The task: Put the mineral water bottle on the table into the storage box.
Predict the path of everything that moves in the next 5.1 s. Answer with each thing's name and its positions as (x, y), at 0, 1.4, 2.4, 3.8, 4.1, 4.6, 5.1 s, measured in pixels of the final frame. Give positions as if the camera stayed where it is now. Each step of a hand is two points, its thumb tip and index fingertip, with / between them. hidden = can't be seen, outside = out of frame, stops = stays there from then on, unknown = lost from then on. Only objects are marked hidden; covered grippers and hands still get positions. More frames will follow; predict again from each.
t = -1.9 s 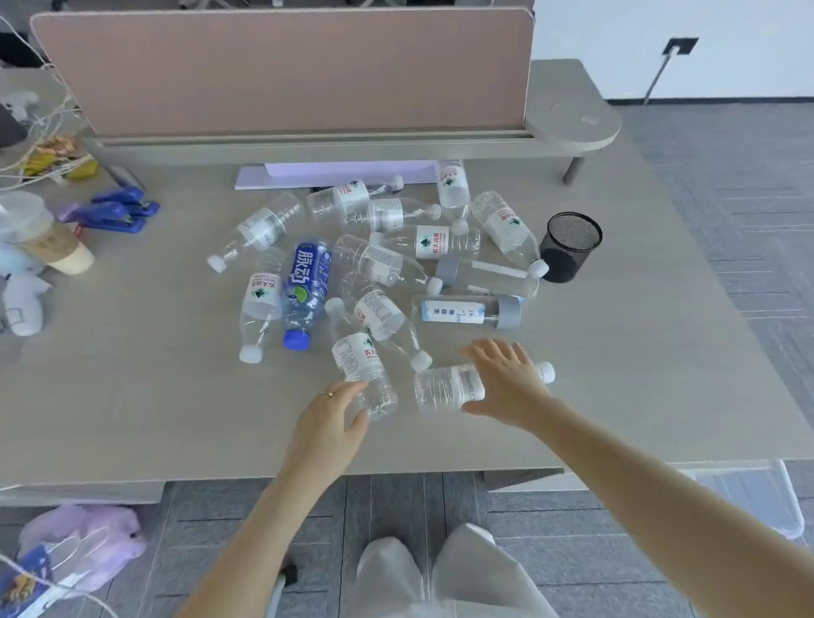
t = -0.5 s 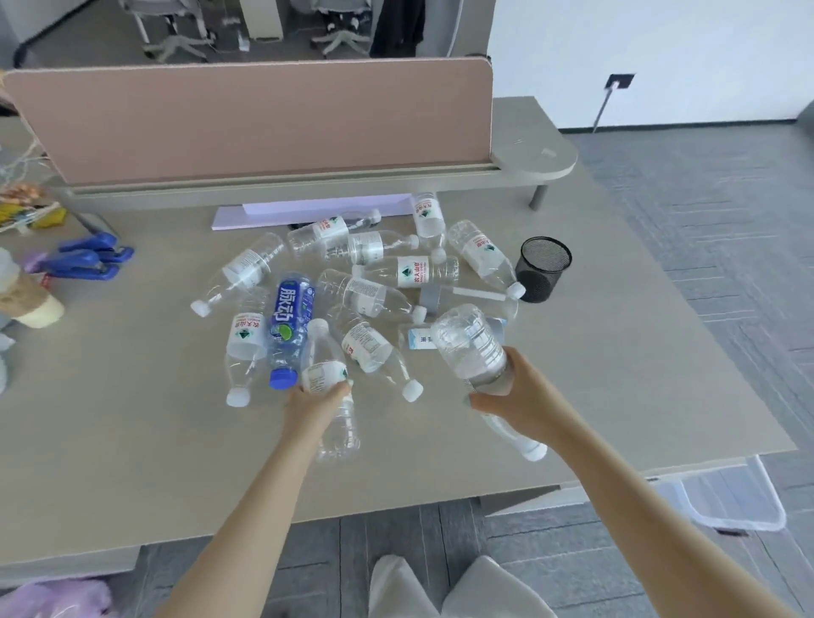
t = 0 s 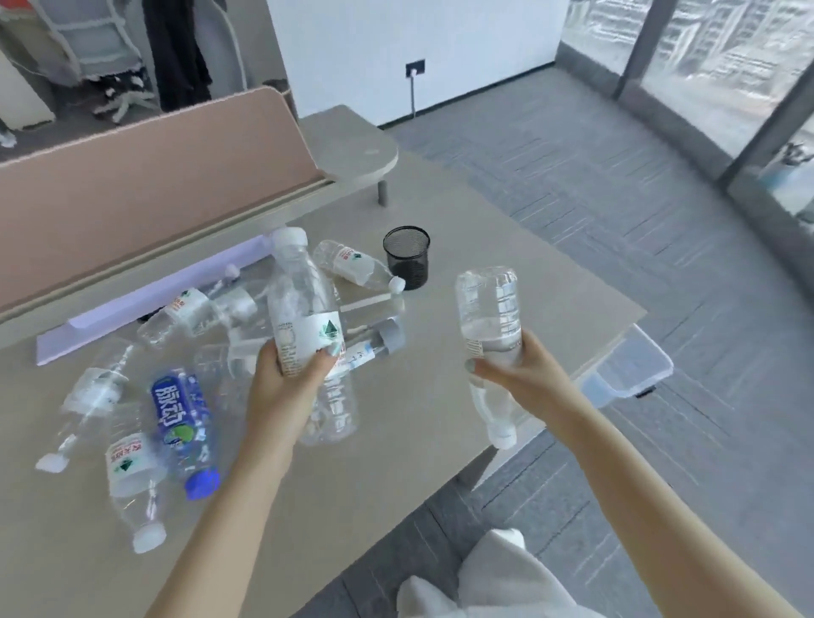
clear water bottle with white cap: (309, 338) (775, 260) (640, 262) (590, 356) stops
clear water bottle with white cap: (492, 350) outside (715, 293) (629, 343) stops
left hand: (336, 345)/(311, 339) outside (673, 245)/(659, 240) (611, 314)/(592, 315) (622, 303)/(600, 304) (654, 233)/(631, 236) (629, 193)/(604, 198)
right hand: (463, 363)/(476, 339) outside (711, 282)/(718, 293) (645, 335)/(647, 335) (657, 316)/(657, 316) (700, 238)/(693, 236) (698, 177)/(676, 170)

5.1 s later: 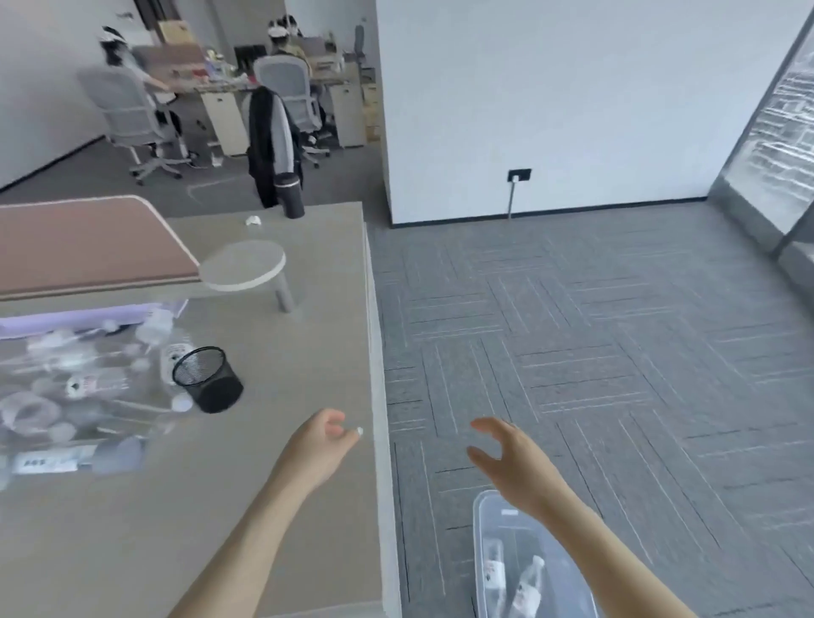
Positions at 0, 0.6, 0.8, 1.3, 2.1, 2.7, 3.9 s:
clear water bottle with white cap: hidden outside outside outside outside outside (79, 452)
clear cylindrical bottle with grey cap and pale blue label: (76, 457) (76, 457) (76, 457) (76, 457) (76, 457) (88, 484) (190, 518)
left hand: (357, 424)/(346, 414) outside outside outside outside outside outside/(41, 446)
right hand: (467, 443)/(467, 415) (18, 542)/(37, 502) outside outside (17, 499)/(15, 436) (62, 502)/(64, 453) (150, 551)/(194, 495)

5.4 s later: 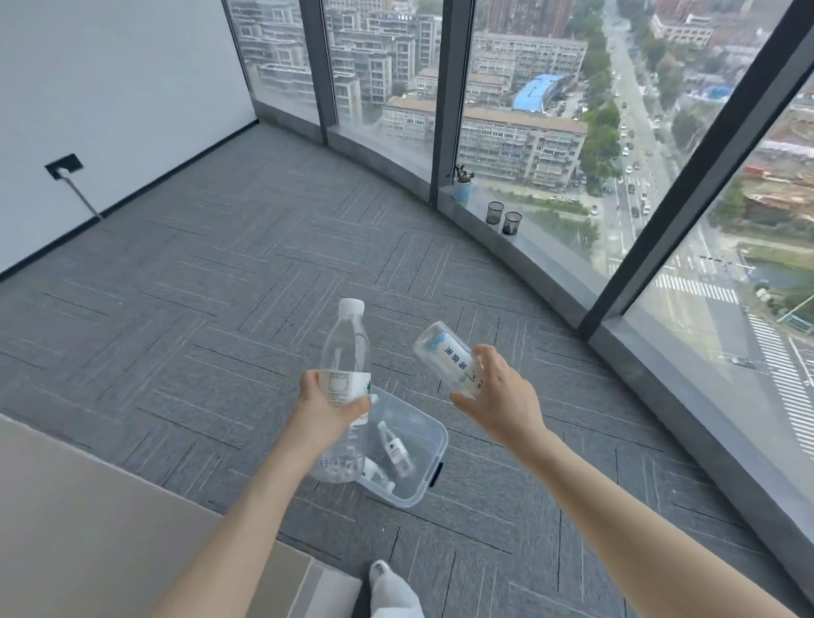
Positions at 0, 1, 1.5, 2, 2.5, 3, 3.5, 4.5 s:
clear water bottle with white cap: (343, 389) (315, 418) (326, 434) (349, 423) (348, 423) (348, 423) (348, 423) hidden
clear cylindrical bottle with grey cap and pale blue label: (455, 364) (404, 426) (369, 438) (369, 438) (369, 438) (369, 438) (369, 438) hidden
left hand: (370, 394)/(330, 375) (325, 397)/(305, 396) (334, 414)/(321, 409) (350, 409)/(331, 396) (341, 412)/(329, 404) (316, 367)/(303, 357) (149, 362)/(125, 352) unknown
right hand: (451, 391)/(472, 355) (379, 410)/(393, 398) (386, 420)/(396, 412) (396, 421)/(404, 415) (388, 413)/(395, 406) (351, 346)/(351, 333) (240, 269)/(226, 250) unknown

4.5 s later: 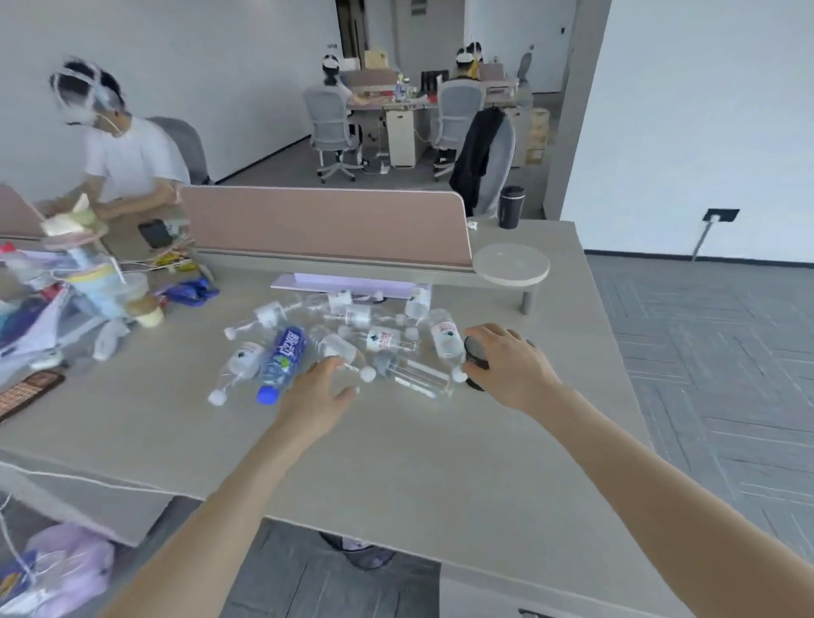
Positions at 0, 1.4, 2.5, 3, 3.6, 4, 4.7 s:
blue-labelled drink bottle with blue cap: (282, 363) (282, 363) (289, 378) (310, 392) (405, 427) (560, 558) outside
clear water bottle with white cap: (239, 368) (239, 368) (241, 369) (252, 369) (337, 353) (427, 399) (813, 509)
left hand: (352, 384)/(342, 358) (222, 357)/(226, 346) (258, 343)/(234, 334) (264, 352)/(245, 347) (342, 333)/(348, 324) (431, 367)/(435, 383) outside
right hand: (464, 358)/(463, 328) (278, 347)/(289, 333) (265, 363)/(299, 349) (286, 371)/(325, 356) (378, 397)/(434, 385) (520, 512)/(616, 510) outside

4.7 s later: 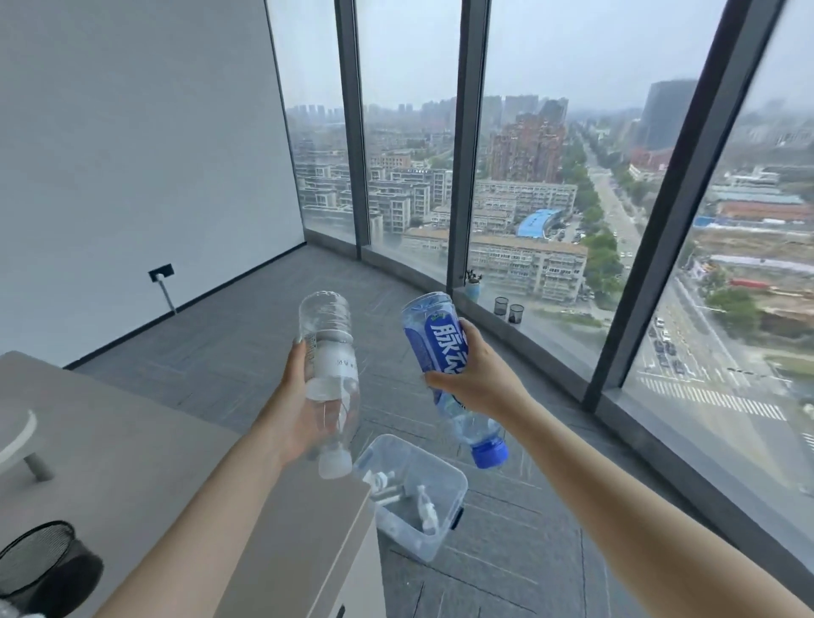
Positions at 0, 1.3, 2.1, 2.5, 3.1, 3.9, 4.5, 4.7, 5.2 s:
blue-labelled drink bottle with blue cap: (452, 376) (451, 315) (423, 478) (414, 499) (414, 499) (414, 499) hidden hidden hidden
clear water bottle with white cap: (329, 380) (397, 329) (378, 446) (395, 454) (393, 443) (393, 443) hidden hidden hidden
left hand: (311, 336)/(353, 366) (401, 324)/(398, 331) (381, 432)/(384, 450) (396, 446)/(389, 452) (393, 440)/(380, 444) (364, 354)/(351, 352) (278, 479)/(251, 488) (196, 608)/outside outside
right hand: (421, 375)/(456, 316) (440, 308)/(447, 286) (410, 450)/(425, 446) (424, 448)/(433, 442) (424, 434)/(428, 429) (390, 344)/(381, 336) (302, 374)/(273, 365) (250, 463)/(204, 455) outside

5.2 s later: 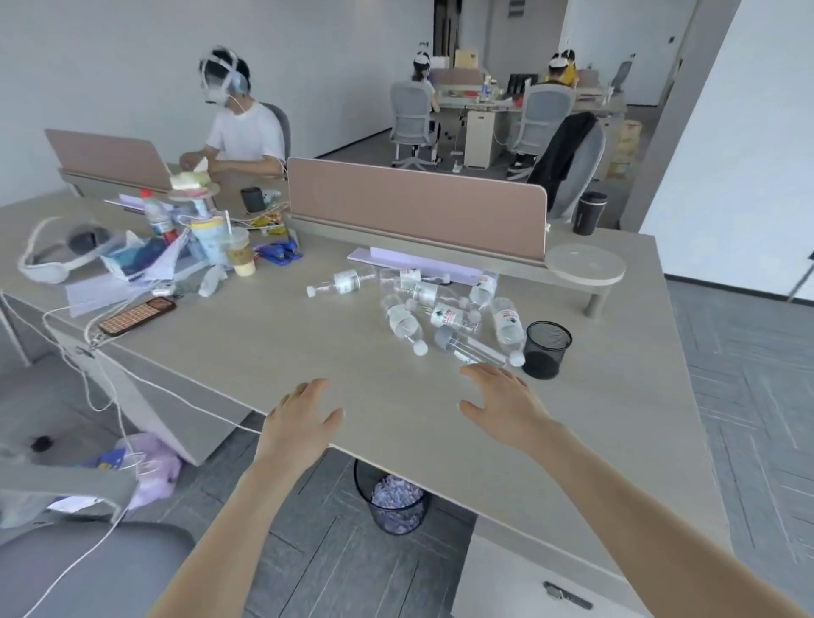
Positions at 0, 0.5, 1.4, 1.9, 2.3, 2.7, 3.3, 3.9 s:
clear water bottle with white cap: (342, 282) (342, 282) (342, 282) (342, 282) (361, 287) (347, 291) (376, 312) (482, 408)
clear water bottle with white cap: (403, 322) (403, 322) (403, 322) (404, 330) (397, 321) (392, 323) (422, 349) (521, 525)
left hand: (338, 403)/(325, 374) (337, 350)/(326, 330) (320, 302)/(320, 293) (347, 277)/(345, 262) (368, 283)/(359, 264) (361, 279)/(348, 269) (385, 292)/(398, 277) (493, 351)/(504, 401)
right hand: (459, 396)/(459, 361) (414, 345)/(424, 316) (376, 315)/(402, 294) (385, 322)/(405, 302) (379, 314)/(400, 293) (373, 313)/(398, 295) (402, 337)/(440, 319) (515, 463)/(575, 485)

